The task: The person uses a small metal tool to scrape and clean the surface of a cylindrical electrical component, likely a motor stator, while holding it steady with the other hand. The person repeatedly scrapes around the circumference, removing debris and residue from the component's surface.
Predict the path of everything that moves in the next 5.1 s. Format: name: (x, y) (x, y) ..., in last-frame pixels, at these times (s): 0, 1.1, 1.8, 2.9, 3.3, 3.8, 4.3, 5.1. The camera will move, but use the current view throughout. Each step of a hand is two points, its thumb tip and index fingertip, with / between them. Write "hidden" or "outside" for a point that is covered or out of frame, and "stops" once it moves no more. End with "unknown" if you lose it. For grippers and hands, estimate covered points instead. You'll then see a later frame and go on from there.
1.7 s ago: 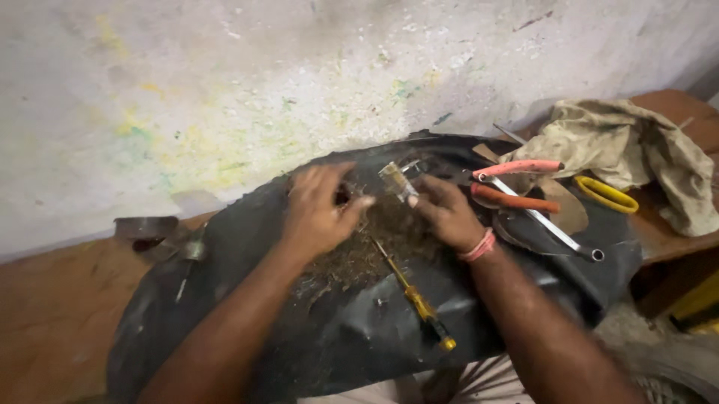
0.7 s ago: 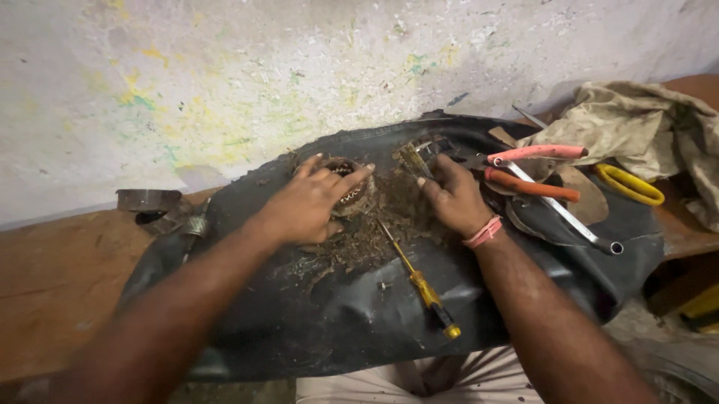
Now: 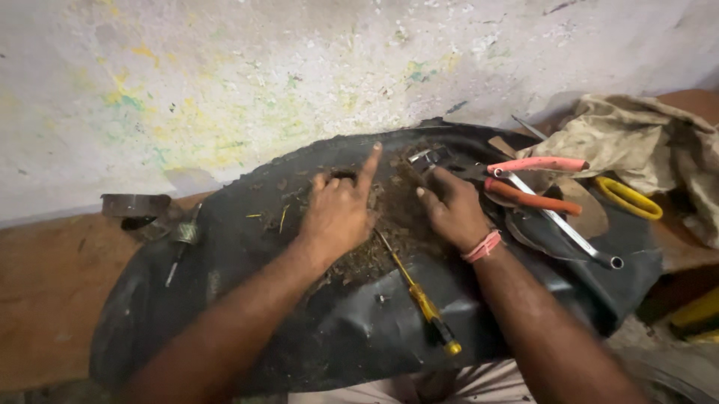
small flat metal scraper blade: (411, 177) (383, 192) (396, 203) (381, 186) (395, 202) (397, 207) (393, 204) (392, 204)
left hand: (374, 216)/(370, 145) (371, 226)/(357, 216) (377, 221)/(364, 217) (377, 212)/(362, 210) stops
right hand: (421, 191)/(427, 181) (392, 197)/(376, 179) (403, 212)/(394, 192) (393, 194)/(378, 172) (398, 213)/(392, 186) stops

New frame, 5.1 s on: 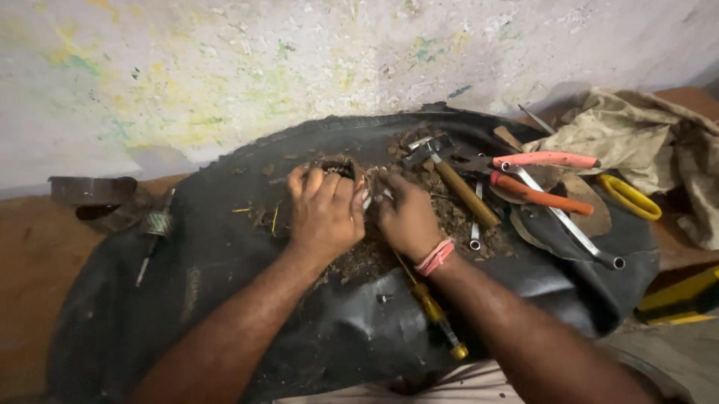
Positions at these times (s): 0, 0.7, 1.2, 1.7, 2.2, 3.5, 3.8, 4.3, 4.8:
small flat metal scraper blade: (377, 187) (377, 184) (375, 180) (410, 175) (428, 163) (360, 176) (362, 174) (381, 186) (365, 179)
left hand: (361, 194)/(351, 190) (359, 188)/(347, 184) (357, 190)/(349, 184) (359, 189)/(349, 185) (358, 190)/(350, 186) (358, 218)/(347, 211) (357, 216)/(349, 210) (360, 209)/(351, 202) (357, 215)/(349, 205)
right hand: (385, 198)/(381, 172) (380, 193)/(379, 168) (373, 185)/(382, 176) (409, 160)/(422, 155) (448, 172)/(451, 155) (376, 182)/(364, 170) (372, 180)/(361, 164) (387, 199)/(375, 176) (373, 192)/(366, 167)

